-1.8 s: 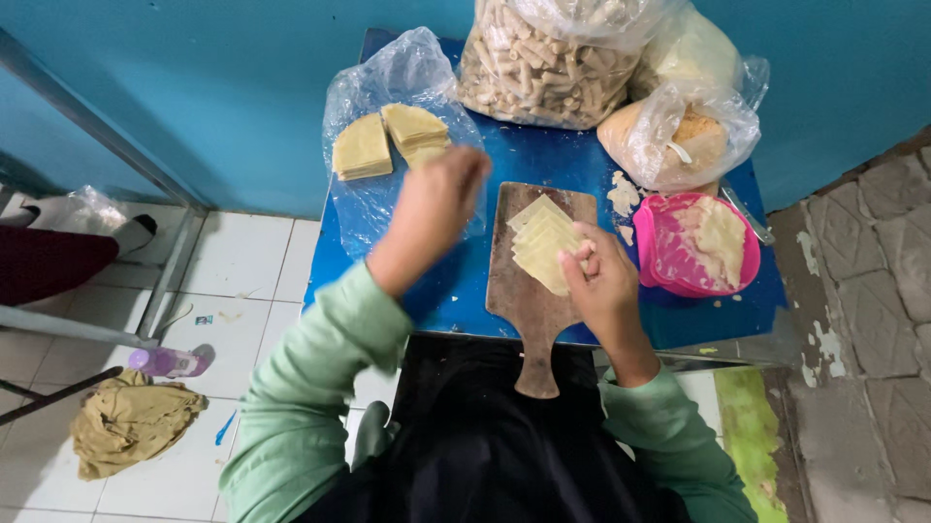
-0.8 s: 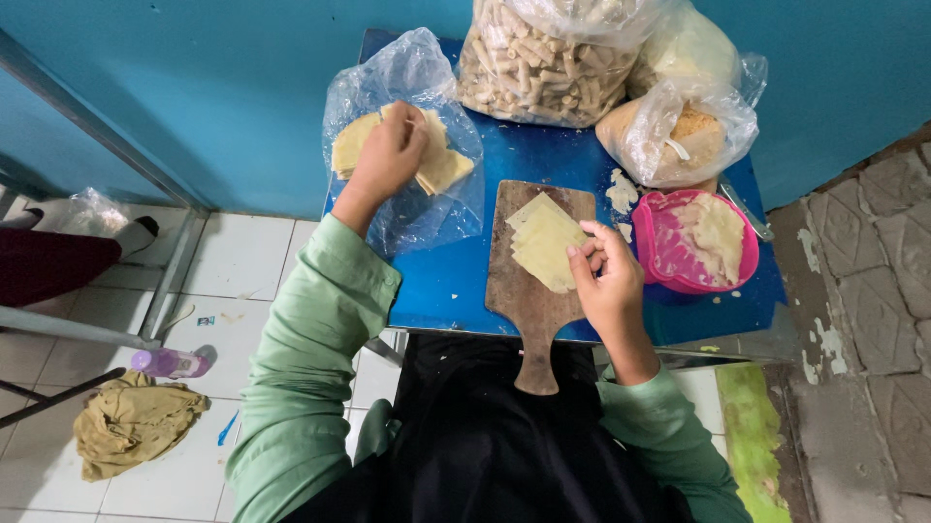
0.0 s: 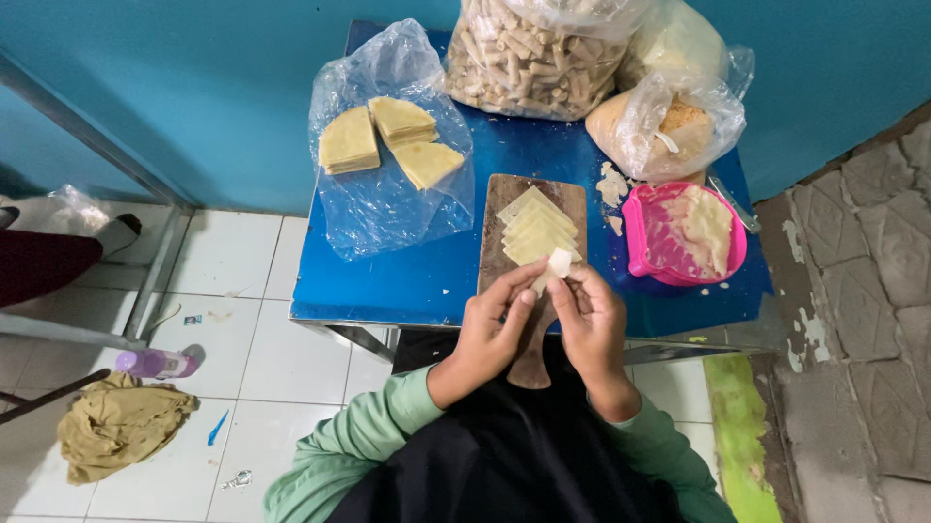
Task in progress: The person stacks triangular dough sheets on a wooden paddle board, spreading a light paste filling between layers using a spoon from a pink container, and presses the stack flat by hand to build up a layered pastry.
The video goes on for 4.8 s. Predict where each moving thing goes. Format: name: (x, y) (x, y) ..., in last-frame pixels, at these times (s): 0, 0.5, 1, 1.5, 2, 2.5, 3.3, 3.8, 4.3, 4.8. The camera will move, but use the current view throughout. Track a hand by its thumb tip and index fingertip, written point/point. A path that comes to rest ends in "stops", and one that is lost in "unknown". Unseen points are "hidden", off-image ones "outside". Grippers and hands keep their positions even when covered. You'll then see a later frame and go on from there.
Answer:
triangular dough sheet: (556, 267) (555, 280) (543, 298) (548, 309) (541, 268) (539, 276) (539, 276) (539, 276) (539, 276) hidden
triangular dough sheet: (428, 161) (428, 161) (428, 161) (428, 161) (428, 161) (428, 161) (445, 160) (446, 162) (417, 132) (536, 271)
left hand: (530, 295)/(538, 266) (535, 296)/(533, 290) (516, 291)/(526, 273) (537, 300)/(537, 295) (524, 255)/(517, 230) (416, 158)/(422, 143) (421, 157)/(426, 149) (432, 156)/(430, 144) (407, 123)/(405, 123) (525, 275)/(522, 259)
right hand: (555, 283)/(556, 271) (551, 294)/(555, 288) (549, 299)/(572, 256) (560, 300)/(588, 246) (551, 250)/(575, 205) (563, 266)/(580, 234) (557, 262)/(572, 232) (558, 264)/(572, 235) (563, 263)/(574, 237) (553, 283)/(559, 273)

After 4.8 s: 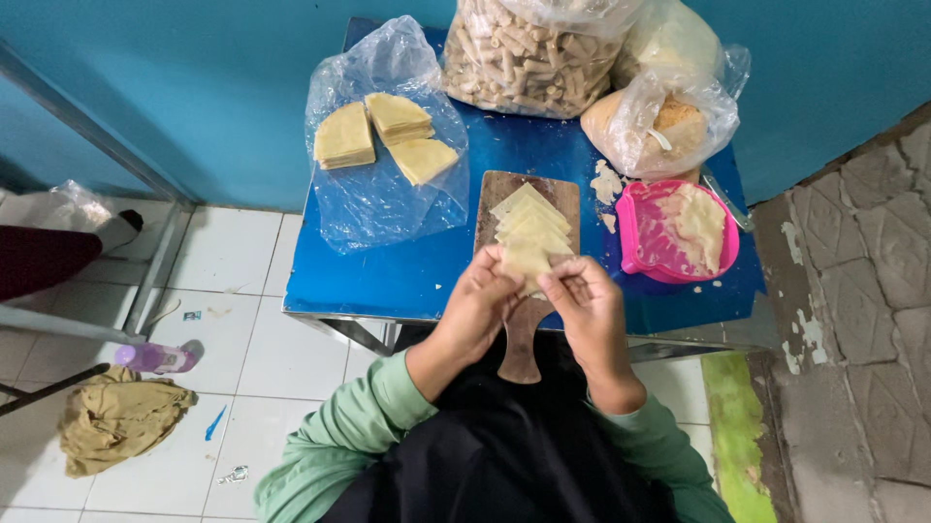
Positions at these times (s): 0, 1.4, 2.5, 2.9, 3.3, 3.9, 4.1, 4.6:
triangular dough sheet: (527, 266) (524, 286) (524, 286) (524, 286) (524, 286) hidden hidden hidden
triangular dough sheet: (422, 157) (422, 157) (436, 159) (419, 164) (457, 218) (532, 282) (538, 300) (523, 290)
left hand: (516, 270)/(514, 254) (420, 144)/(422, 141) (419, 156)/(416, 151) (412, 156)/(401, 153) (445, 229)/(428, 203) (521, 296)/(481, 241) (521, 306)/(498, 253) (505, 289)/(498, 250)
right hand: (544, 279)/(551, 269) (562, 266)/(578, 236) (558, 269)/(572, 239) (558, 268)/(571, 238) (551, 282)/(563, 256) (562, 295)/(576, 264) (562, 293)/(572, 257) (534, 286)/(548, 244)

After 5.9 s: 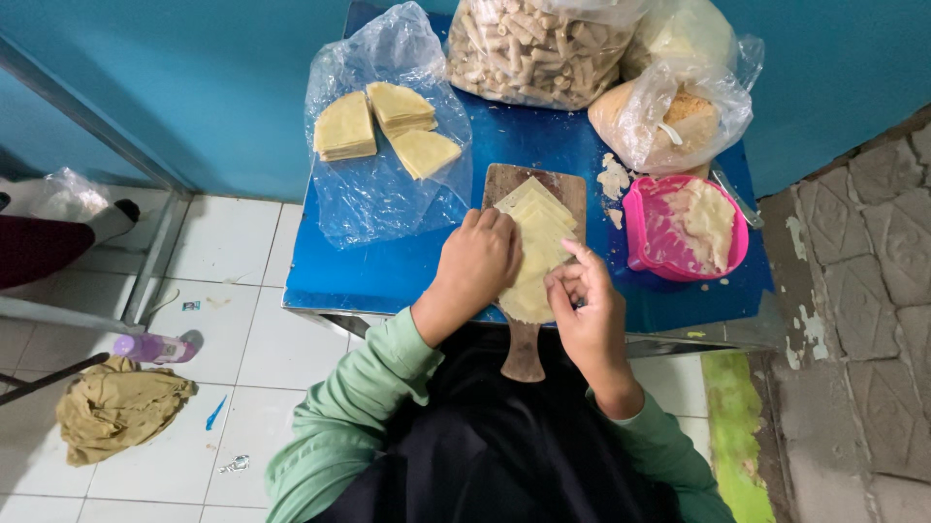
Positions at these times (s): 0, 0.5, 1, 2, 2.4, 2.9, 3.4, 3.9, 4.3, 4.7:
left hand: (516, 238)/(506, 236) (539, 332)/(542, 273) (518, 291)/(515, 240) (529, 291)/(520, 253) (529, 292)/(520, 254) (530, 289)/(521, 250) (528, 291)/(521, 255) (539, 348)/(543, 298) (538, 408)/(533, 363) (523, 348)/(532, 308)
right hand: (552, 280)/(566, 241) (543, 299)/(567, 253) (539, 285)/(558, 243) (710, 262)/(707, 250) (710, 267)/(717, 270) (685, 290)/(690, 263) (675, 286)/(689, 264) (674, 287)/(696, 265) (681, 291)/(710, 271) (636, 308)/(627, 282)

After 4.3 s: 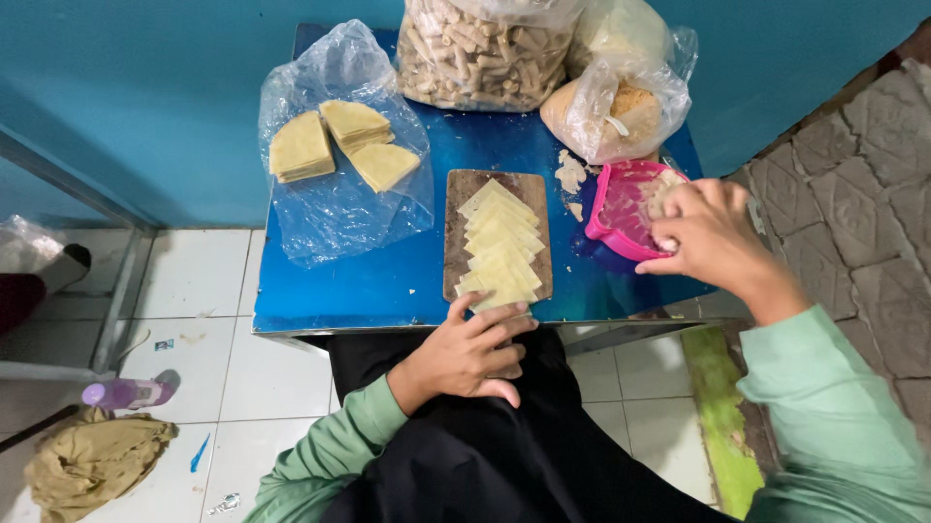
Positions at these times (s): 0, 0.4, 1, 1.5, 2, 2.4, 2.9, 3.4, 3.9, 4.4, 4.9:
left hand: (520, 405)/(511, 361) (497, 347)/(502, 307) (485, 283)/(482, 231) (482, 285)/(471, 232) stops
right hand: (647, 276)/(672, 253) (604, 296)/(593, 272) (551, 287)/(520, 271) (542, 258)/(493, 242) (615, 214)/(580, 197) (690, 263)/(670, 244) (680, 261)/(681, 247) (675, 262)/(669, 233) (671, 261)/(667, 243) (670, 266)/(660, 246) (611, 262)/(584, 235)

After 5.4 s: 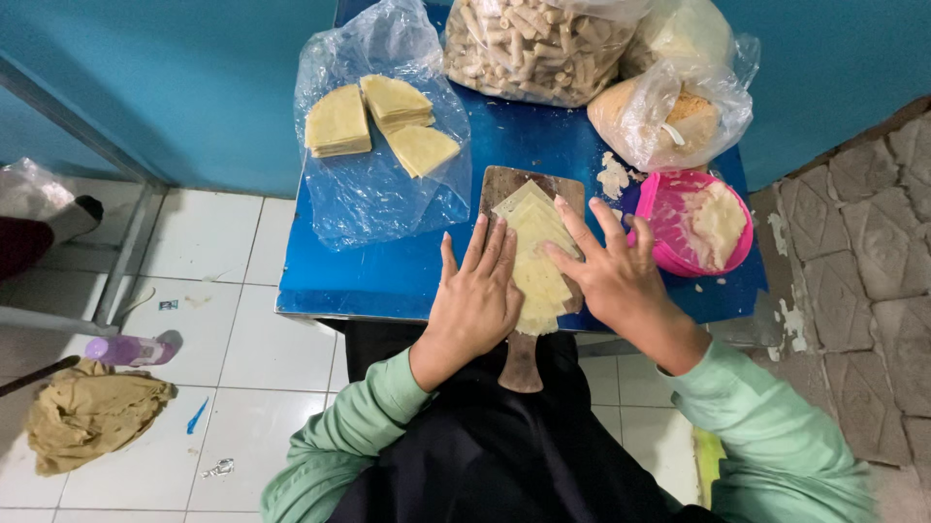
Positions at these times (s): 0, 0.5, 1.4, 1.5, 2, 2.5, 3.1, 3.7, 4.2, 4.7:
right hand: (580, 263)/(550, 250) (576, 235)/(526, 213) (577, 202)/(544, 172) (582, 227)/(539, 196) (592, 250)/(550, 229) (577, 200)/(527, 177) (535, 328)/(523, 275) (589, 275)/(550, 255) (570, 241)/(530, 214) (563, 209)/(518, 189)

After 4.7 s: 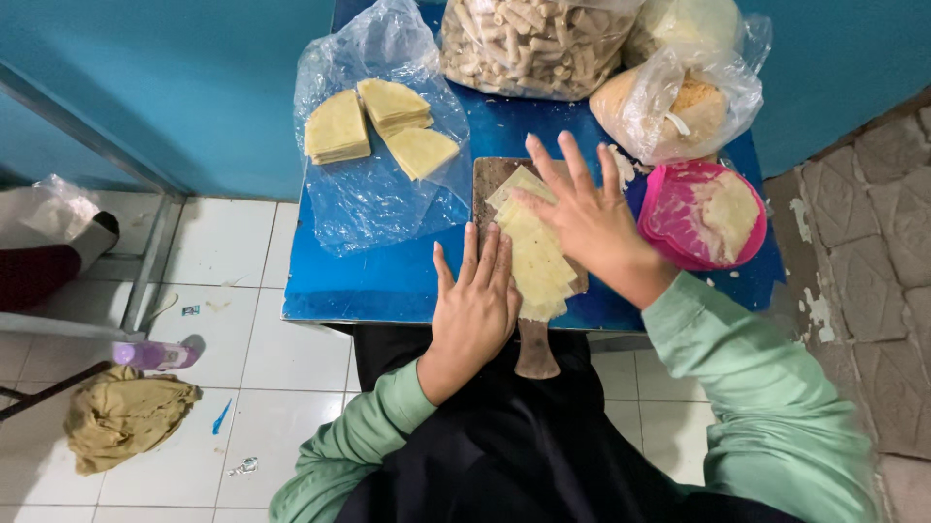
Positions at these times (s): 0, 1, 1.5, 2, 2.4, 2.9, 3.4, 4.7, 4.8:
small white spoon: (678, 123) (678, 123) (678, 123) (678, 123) (678, 123) (688, 99) (693, 99) (709, 105) (710, 105)
left hand: (510, 285)/(502, 237) (512, 283)/(503, 235) (509, 282)/(504, 235) (510, 282)/(502, 235) (510, 280)/(504, 233) (517, 266)/(508, 218) stops
right hand: (568, 205)/(521, 186) (595, 239)/(579, 214) (568, 221)/(569, 217) (610, 257)/(570, 238) (635, 223)/(613, 218) (685, 104)/(695, 96) (720, 91)/(711, 90) (750, 106)/(738, 103) (750, 108)/(739, 104)

